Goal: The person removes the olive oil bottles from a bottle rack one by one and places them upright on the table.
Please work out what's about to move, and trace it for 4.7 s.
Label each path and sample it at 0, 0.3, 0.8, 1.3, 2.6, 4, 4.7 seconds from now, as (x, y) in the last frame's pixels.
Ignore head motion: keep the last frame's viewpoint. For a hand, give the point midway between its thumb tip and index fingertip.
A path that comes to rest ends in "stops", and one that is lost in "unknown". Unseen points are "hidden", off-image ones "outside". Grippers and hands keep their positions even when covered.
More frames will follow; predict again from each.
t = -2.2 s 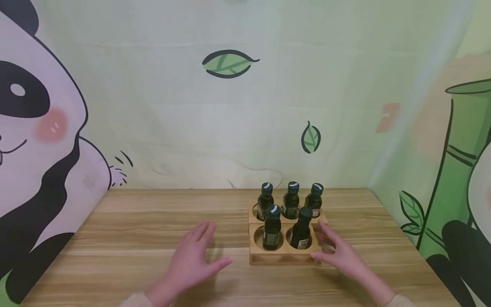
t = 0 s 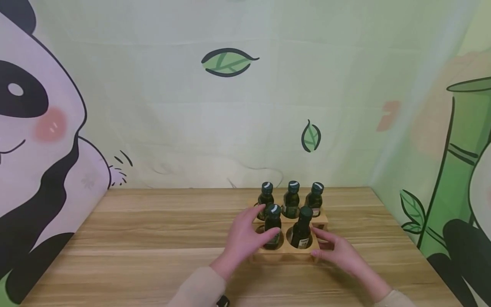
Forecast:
small dark olive oil bottle with green label: (272, 227) (272, 227) (272, 227) (273, 228) (269, 217) (210, 215) (200, 217)
left hand: (267, 211) (270, 207) (272, 205) (273, 206) (266, 193) (212, 194) (202, 195)

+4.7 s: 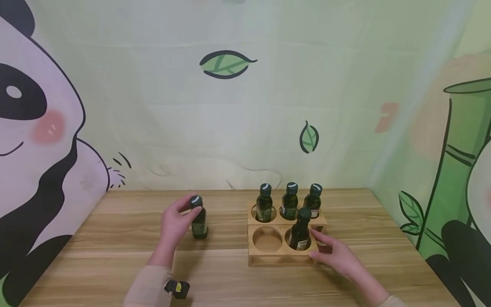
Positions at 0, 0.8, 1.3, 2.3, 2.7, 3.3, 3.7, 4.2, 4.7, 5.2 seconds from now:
left hand: (200, 197) (199, 198) (195, 196) (202, 204) (217, 211) (245, 215) (260, 218) (275, 220) (288, 215) (295, 211)

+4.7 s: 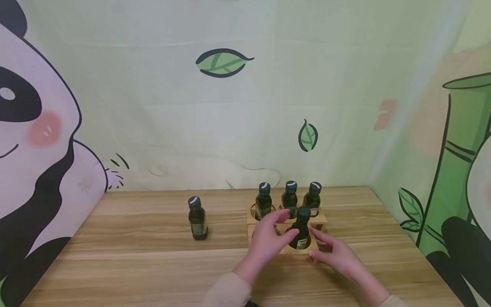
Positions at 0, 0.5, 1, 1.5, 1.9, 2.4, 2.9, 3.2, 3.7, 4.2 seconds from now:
small dark olive oil bottle with white label: (300, 229) (300, 229) (301, 229) (301, 229) (302, 229) (302, 225) (292, 218) (280, 218) (256, 218) (238, 220)
left hand: (288, 214) (294, 210) (297, 209) (298, 208) (299, 209) (300, 203) (288, 196) (277, 195) (253, 195) (235, 197)

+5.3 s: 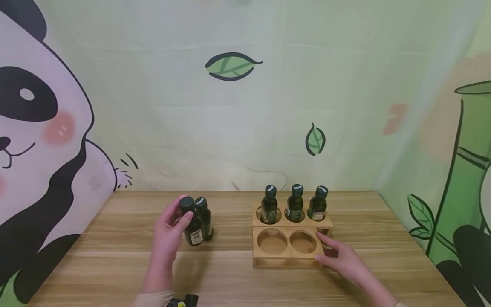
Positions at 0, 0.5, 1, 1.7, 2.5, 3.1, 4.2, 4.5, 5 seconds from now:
left hand: (192, 200) (185, 201) (184, 199) (186, 200) (186, 201) (182, 204) (198, 209) (213, 213) (239, 216)

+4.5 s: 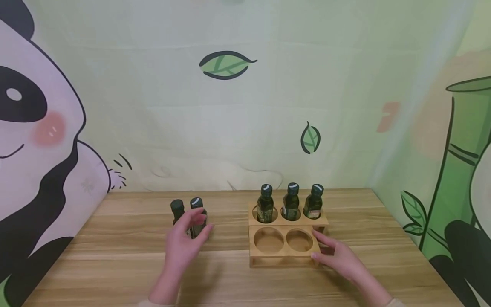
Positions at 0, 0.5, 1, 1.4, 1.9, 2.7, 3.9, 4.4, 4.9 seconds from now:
small dark olive oil bottle with green label: (265, 205) (265, 205) (265, 205) (265, 205) (265, 205) (266, 204) (266, 200) (263, 199) (255, 204)
left hand: (209, 213) (235, 216) (251, 208) (256, 198) (261, 187) (264, 186) (263, 181) (259, 179) (252, 183)

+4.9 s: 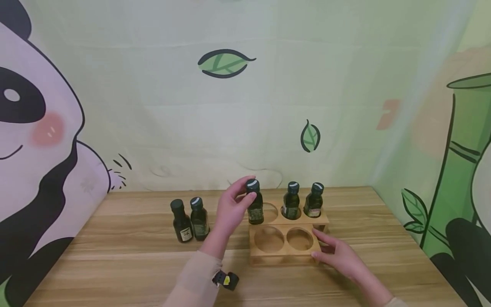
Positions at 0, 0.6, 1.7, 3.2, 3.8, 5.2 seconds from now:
small dark olive oil bottle with green label: (255, 203) (238, 216) (207, 231) (196, 238) stops
left hand: (252, 183) (237, 195) (209, 209) (199, 216) (197, 215) (194, 198)

